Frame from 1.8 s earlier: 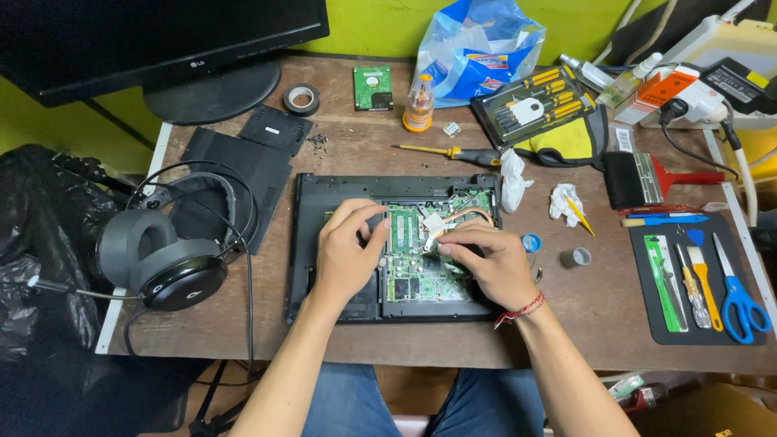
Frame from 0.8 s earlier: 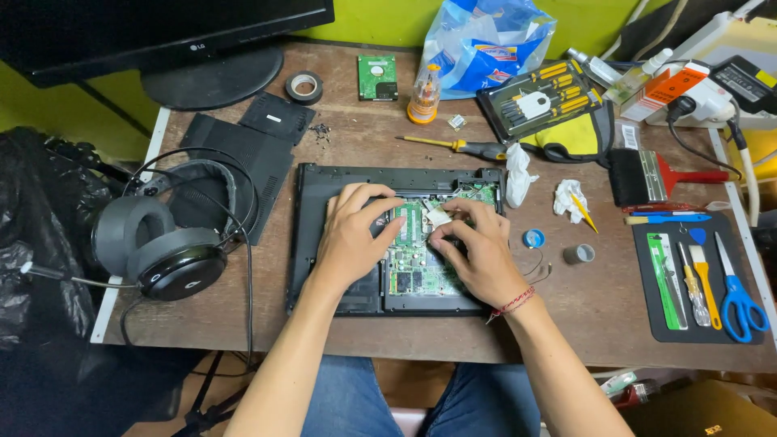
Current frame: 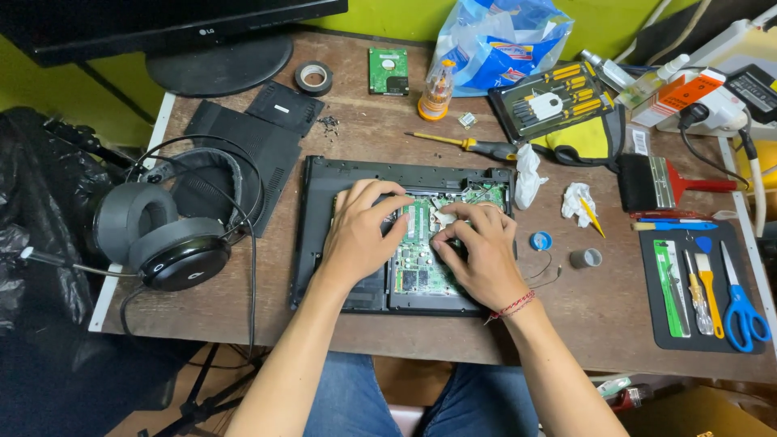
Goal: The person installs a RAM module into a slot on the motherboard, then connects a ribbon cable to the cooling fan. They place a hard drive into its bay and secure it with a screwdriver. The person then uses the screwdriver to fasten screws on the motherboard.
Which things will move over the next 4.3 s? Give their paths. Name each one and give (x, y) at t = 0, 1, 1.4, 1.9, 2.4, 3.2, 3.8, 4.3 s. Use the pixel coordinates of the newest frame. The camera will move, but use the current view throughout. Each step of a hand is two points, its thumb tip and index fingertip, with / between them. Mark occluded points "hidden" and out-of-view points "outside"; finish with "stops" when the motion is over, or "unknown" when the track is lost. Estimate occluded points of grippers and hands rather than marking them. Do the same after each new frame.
thin fan cable: (433, 239) (434, 242) (436, 241) (437, 239) (438, 240) (439, 243) (449, 242) (450, 241)
left hand: (405, 216)/(413, 205) (425, 245)/(432, 244) (428, 245)/(432, 246) (427, 243)/(432, 242) (429, 237)/(430, 234) (430, 240)/(432, 178) (431, 239)/(434, 179) (441, 248)/(446, 249)
right hand: (435, 242)/(441, 241) (436, 245)/(438, 245) (438, 245)/(440, 245) (442, 244)/(443, 246) (443, 244)/(445, 247) (443, 245)/(445, 246) (459, 244)/(454, 234) (457, 241)/(463, 240)

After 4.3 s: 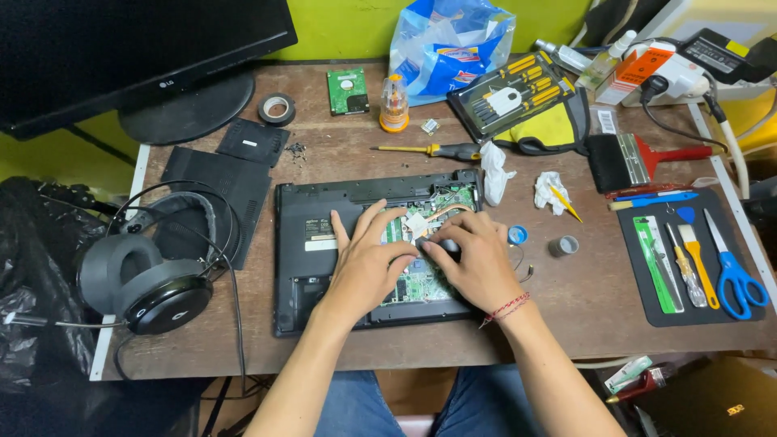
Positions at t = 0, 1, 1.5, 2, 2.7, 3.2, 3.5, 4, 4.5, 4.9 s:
left hand: (411, 257)/(417, 257) (413, 262)/(412, 261) (413, 262)/(415, 256) (413, 267)/(414, 263) (418, 270)/(413, 262) (407, 258)/(406, 250) (406, 258)/(401, 251) (418, 272)/(412, 262) stops
right hand: (428, 247)/(434, 245) (432, 241)/(430, 237) (434, 258)/(427, 245) (431, 255)/(426, 251) (438, 250)/(430, 243) (445, 255)/(425, 254) (444, 257)/(424, 256) (448, 256)/(427, 255) (447, 259)/(427, 255) (469, 239)/(451, 231)

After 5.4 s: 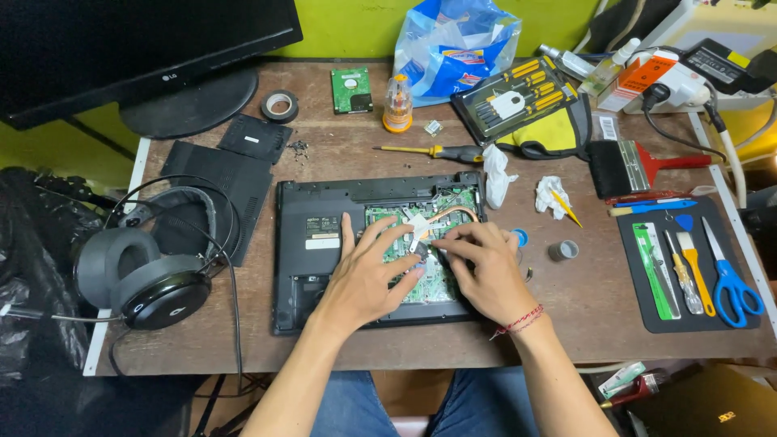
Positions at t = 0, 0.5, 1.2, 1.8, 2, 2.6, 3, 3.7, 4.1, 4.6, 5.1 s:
left hand: (420, 270)/(415, 265) (420, 273)/(415, 262) (421, 273)/(417, 262) (416, 266)/(411, 260) (415, 267)/(412, 260) (414, 268)/(411, 262) (413, 267)/(411, 260) (367, 232)/(368, 218) (348, 236)/(354, 227) (335, 217)/(335, 199) (346, 227)/(342, 199)
right hand: (451, 252)/(437, 248) (446, 257)/(433, 249) (438, 256)/(427, 251) (429, 253)/(423, 248) (426, 254)/(422, 246) (424, 252)/(422, 246) (424, 252)/(420, 247) (442, 253)/(432, 250) (438, 244)/(429, 243) (401, 220)/(395, 215) (462, 201)/(434, 197)

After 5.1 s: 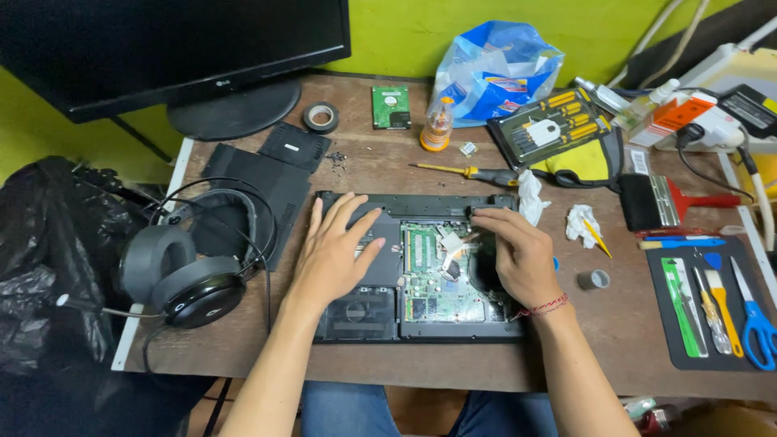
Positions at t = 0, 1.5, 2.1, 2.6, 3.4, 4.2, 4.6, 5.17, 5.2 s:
left hand: (382, 240)/(379, 213) (383, 240)/(380, 213) (383, 238)/(379, 212) (354, 222)/(354, 204) (346, 239)/(344, 220) (345, 238)/(343, 222) (349, 236)/(348, 220) (353, 122)/(353, 113) (359, 120)/(358, 112)
right hand: (500, 224)/(473, 218) (498, 241)/(480, 238) (496, 240)/(480, 238) (494, 225)/(477, 220) (482, 183)/(468, 178) (473, 197)/(467, 189) (475, 238)/(466, 234) (456, 230)/(449, 226) (456, 232)/(450, 226)

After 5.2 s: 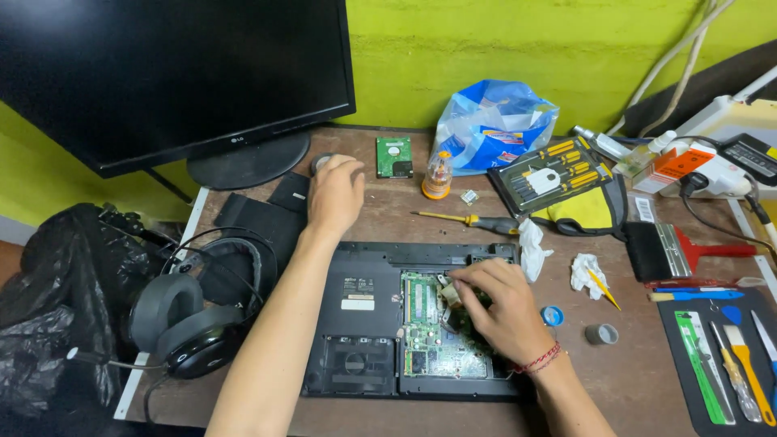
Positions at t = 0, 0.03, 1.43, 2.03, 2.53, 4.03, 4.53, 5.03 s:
hard drive with green circuit board: (393, 157) (393, 157) (383, 181) (434, 319) (443, 319) (350, 372) (355, 372) (361, 370)
left hand: (362, 174)/(362, 166) (367, 172)/(367, 164) (395, 204)/(361, 169) (433, 355)/(407, 293) (417, 340)/(412, 323) (323, 376)/(316, 356) (328, 376)/(321, 356) (336, 376)/(330, 359)
right hand: (458, 283)/(452, 279) (458, 285)/(452, 279) (461, 322)/(454, 314) (461, 331)/(457, 308) (469, 335)/(462, 317) (374, 410)/(387, 351) (393, 400)/(419, 332) (383, 400)/(397, 343)

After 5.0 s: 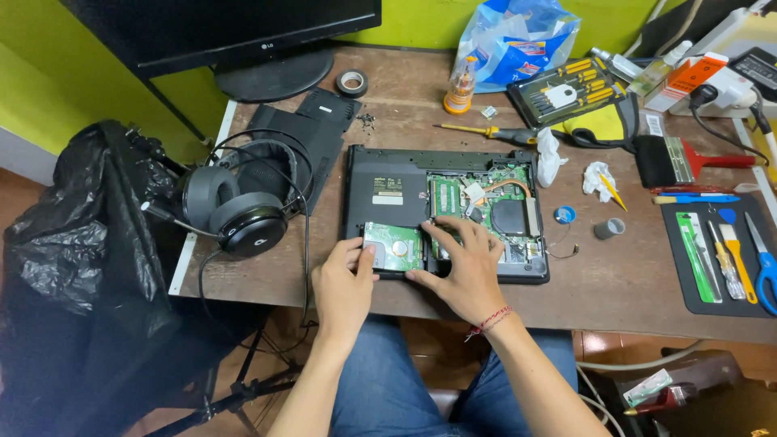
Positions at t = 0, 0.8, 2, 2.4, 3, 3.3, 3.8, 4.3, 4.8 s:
hard drive with green circuit board: (392, 248) (392, 251) (417, 240) stops
left hand: (372, 249)/(363, 240) (377, 264)/(359, 244) (411, 263)/(400, 240) (412, 260)/(391, 241) (410, 262)/(393, 240) (405, 260)/(392, 250) (403, 262)/(395, 251) (399, 261)/(394, 255) (406, 259)/(392, 238)
right hand: (412, 276)/(425, 226) (408, 275)/(420, 234) (435, 258)/(442, 232) (437, 256)/(443, 233) (438, 255)/(442, 234) (441, 255)/(444, 235) (439, 256)/(451, 225) (451, 253)/(469, 213) (438, 258)/(466, 211)

